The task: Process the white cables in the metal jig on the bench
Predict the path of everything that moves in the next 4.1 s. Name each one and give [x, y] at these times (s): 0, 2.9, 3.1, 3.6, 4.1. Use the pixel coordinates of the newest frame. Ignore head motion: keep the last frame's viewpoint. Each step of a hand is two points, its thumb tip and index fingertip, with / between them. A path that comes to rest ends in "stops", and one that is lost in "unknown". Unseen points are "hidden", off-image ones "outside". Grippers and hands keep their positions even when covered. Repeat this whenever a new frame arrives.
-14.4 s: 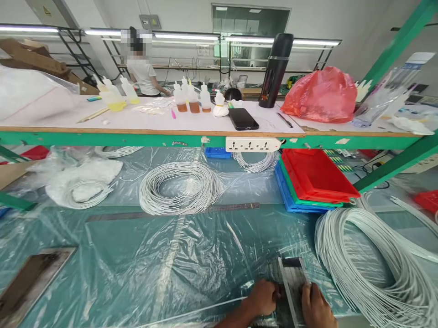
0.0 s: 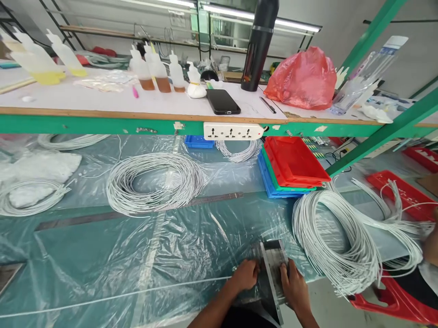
single white cable: [120, 294] [156, 313] [127, 290] [169, 288] [174, 290]
left hand: [255, 271]/[261, 274] [212, 246]/[214, 252] [245, 272]/[247, 280] [256, 270]/[262, 275] [257, 272]/[262, 275]

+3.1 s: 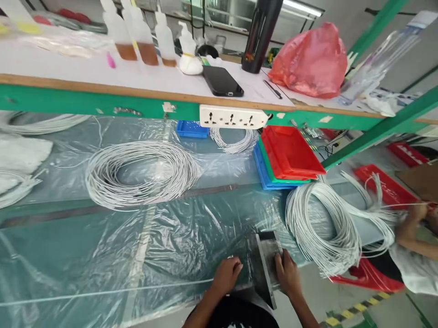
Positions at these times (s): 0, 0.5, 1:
single white cable: [113, 291] [160, 285] [166, 286]
left hand: [239, 264]/[241, 271] [250, 261]/[255, 265] [251, 263]/[255, 266]

